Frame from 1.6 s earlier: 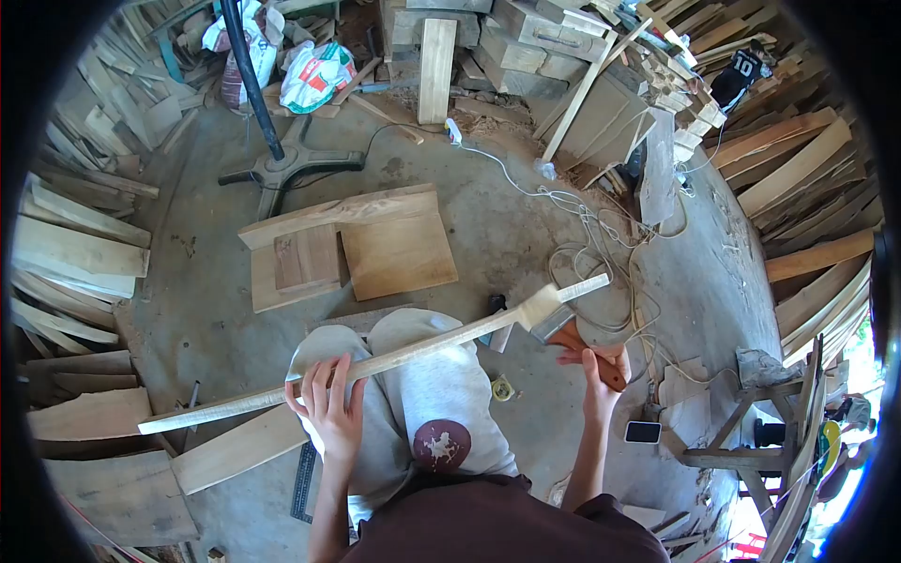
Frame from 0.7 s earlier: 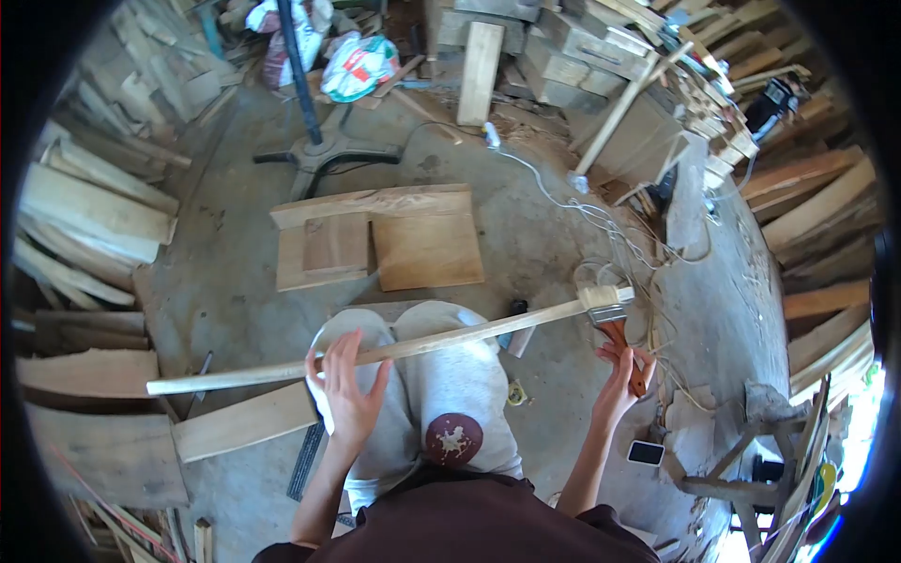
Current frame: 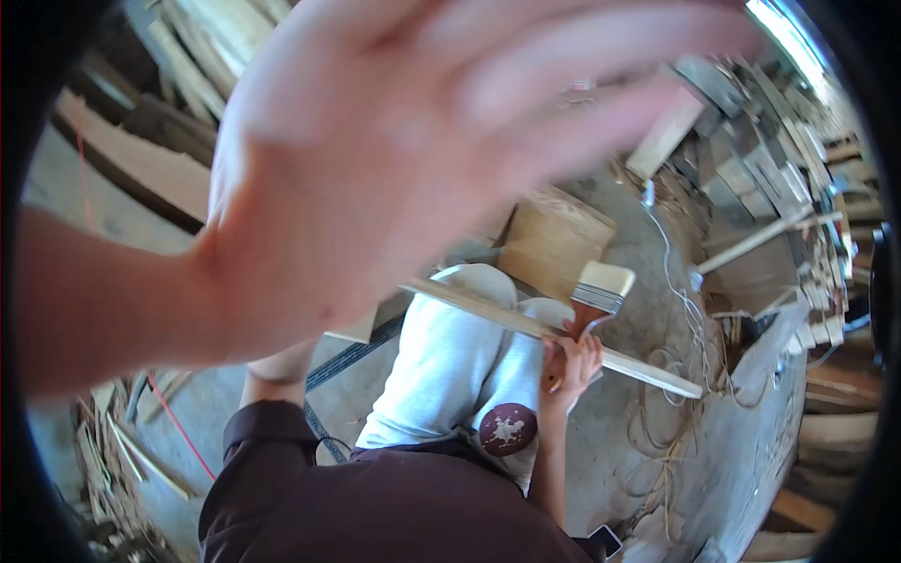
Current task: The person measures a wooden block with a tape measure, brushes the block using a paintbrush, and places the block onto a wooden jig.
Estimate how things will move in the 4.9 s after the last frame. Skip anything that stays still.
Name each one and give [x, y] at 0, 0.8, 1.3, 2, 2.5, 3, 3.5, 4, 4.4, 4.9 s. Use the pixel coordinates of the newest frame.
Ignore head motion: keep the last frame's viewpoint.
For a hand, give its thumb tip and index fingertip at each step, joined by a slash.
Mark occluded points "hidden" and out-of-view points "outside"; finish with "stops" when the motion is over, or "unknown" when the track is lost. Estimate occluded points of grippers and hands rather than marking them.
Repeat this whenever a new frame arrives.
long curved wooden strip: [472, 304] [511, 321] [624, 366] [518, 325] [519, 325] [521, 324] [511, 322] [511, 322] [493, 316] [448, 300]
paintbrush with orange handle: [584, 318] [581, 323] [557, 363] [580, 322] [579, 321] [577, 321] [576, 321] [578, 320] [580, 323] [562, 318]

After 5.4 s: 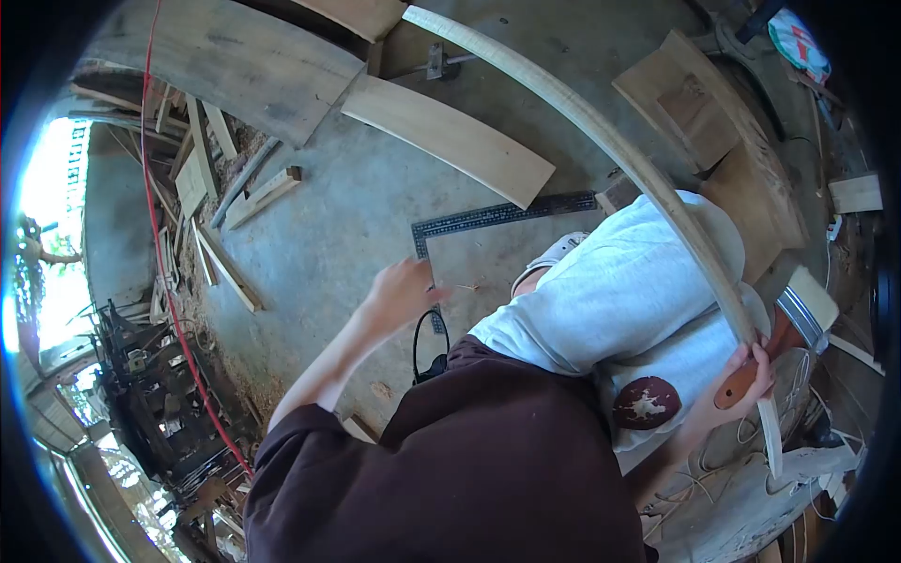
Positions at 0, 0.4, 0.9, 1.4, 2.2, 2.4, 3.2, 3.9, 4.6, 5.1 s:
long curved wooden strip: [655, 186] [655, 185] [707, 244] [797, 385] [768, 366] [761, 369] [765, 363] [715, 249] [510, 79] [447, 117]
paintbrush with orange handle: [781, 335] [782, 335] [781, 339] [768, 353] [756, 449] [757, 515] [770, 417] [734, 487] [766, 443] [762, 439]
left hand: [458, 301]/[427, 297] [427, 374]/[407, 381] [448, 348]/[420, 343] [698, 244]/[687, 208] [678, 267]/[663, 193] [677, 263]/[666, 193] [676, 264]/[663, 192] [641, 173]/[661, 208] [379, 115]/[421, 112] [369, 163]/[399, 148]
right hand: [742, 345]/[756, 344] [742, 343]/[756, 344] [739, 344]/[752, 346] [721, 372]/[745, 373] [753, 478]/[750, 472] [748, 523]/[748, 520] [773, 439]/[769, 433] [750, 482]/[751, 474] [767, 448]/[767, 437] [759, 456]/[761, 448]

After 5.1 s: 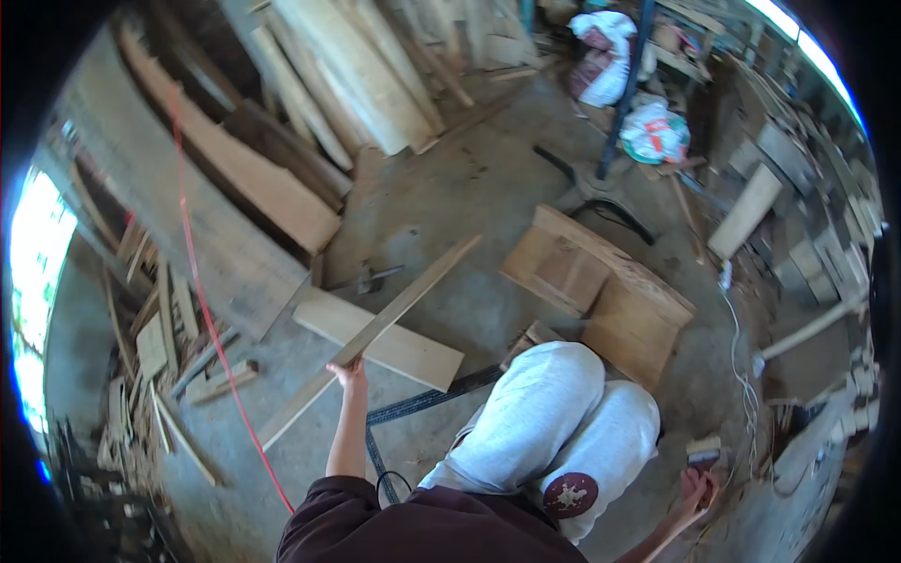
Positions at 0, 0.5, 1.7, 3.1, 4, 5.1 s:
long curved wooden strip: [377, 327] [383, 338] [399, 335] stops
paintbrush with orange handle: [701, 469] [714, 466] [799, 204] [775, 244] [781, 494] [701, 484]
square wooden block: [569, 274] [569, 274] [569, 274] [579, 272] [608, 394] [607, 420]
left hand: [320, 364]/[341, 352] [327, 374]/[348, 361] [542, 283]/[518, 278] [581, 310]/[596, 285] [593, 436]/[619, 403] [552, 457]/[564, 440]
right hand: [705, 480]/[705, 475] [698, 490]/[698, 484] [646, 428]/[663, 421] [640, 431]/[652, 423] [668, 449]/[681, 442] [653, 494]/[647, 482]

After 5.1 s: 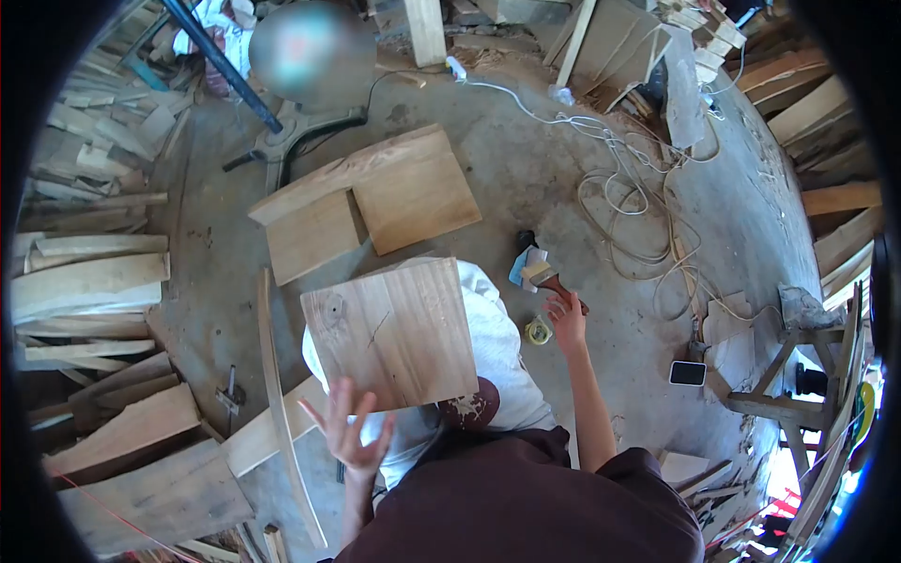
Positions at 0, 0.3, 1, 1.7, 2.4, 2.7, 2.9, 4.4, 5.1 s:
paintbrush with orange handle: [555, 286] [528, 276] [497, 301] stops
square wooden block: [391, 335] [389, 337] [383, 341] [353, 352] [353, 352] [353, 352] [353, 352] [382, 342] [376, 332]
yellow tape measure: [538, 332] [538, 332] [503, 345] [407, 378] [469, 338] [528, 278] [523, 270] [481, 263] [463, 242]
left hand: [390, 410]/[372, 394] [385, 413]/[354, 390] [381, 410]/[369, 396] [372, 382]/[372, 353] [297, 357]/[291, 355] [298, 315]/[304, 312] [300, 308]/[302, 307] [304, 308]/[319, 303] [298, 307]/[317, 305]
right hand: [575, 290]/[558, 287] [551, 282]/[542, 279] [534, 331]/[541, 314] [405, 410]/[383, 356] [460, 370]/[450, 317] [520, 309]/[534, 255] [521, 294]/[533, 247] [472, 264]/[498, 231] [451, 234]/[474, 209]

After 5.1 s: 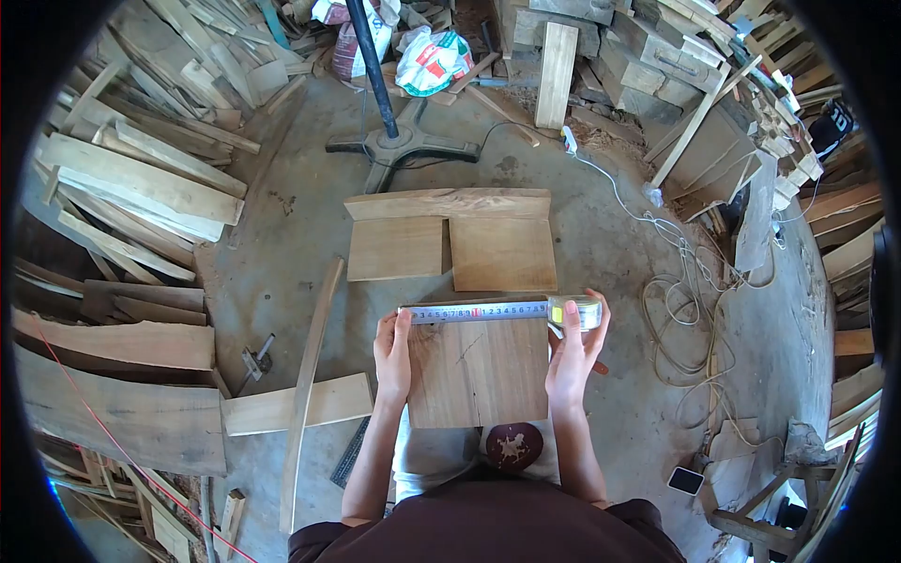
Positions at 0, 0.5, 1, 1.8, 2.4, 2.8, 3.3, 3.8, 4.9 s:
right hand: [572, 306]/[589, 290] [576, 305]/[590, 286] [573, 304]/[592, 287] [577, 305]/[590, 285] [574, 304]/[592, 286] [574, 304]/[592, 287] [573, 305]/[592, 285] [573, 290]/[578, 285] [569, 286]/[577, 279]

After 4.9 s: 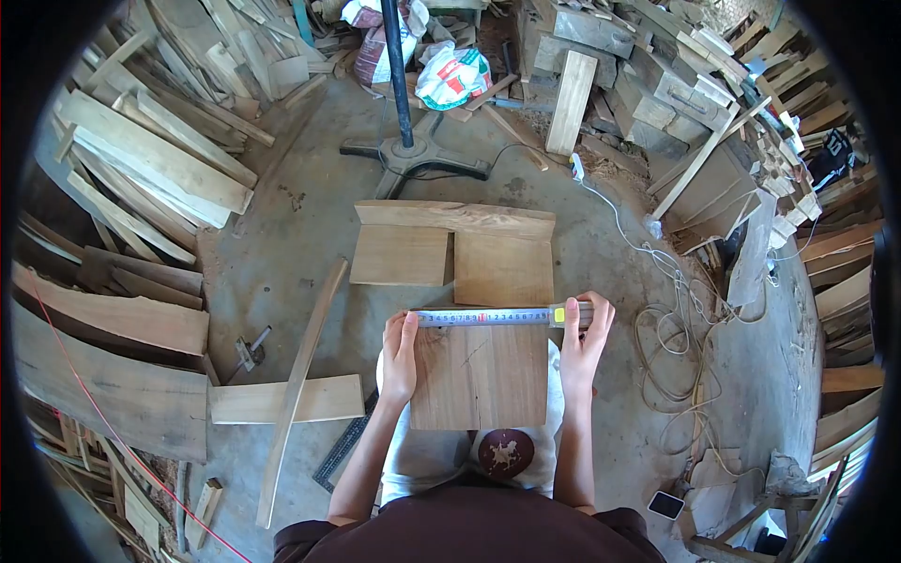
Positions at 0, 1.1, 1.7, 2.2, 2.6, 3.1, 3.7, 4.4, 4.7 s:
right hand: [574, 302]/[581, 296] [551, 315]/[584, 300] [554, 309]/[586, 297] [558, 313]/[580, 300] [553, 315]/[579, 302] [550, 312]/[583, 299] [552, 308]/[584, 297] [554, 313]/[584, 299] [564, 317]/[582, 304]

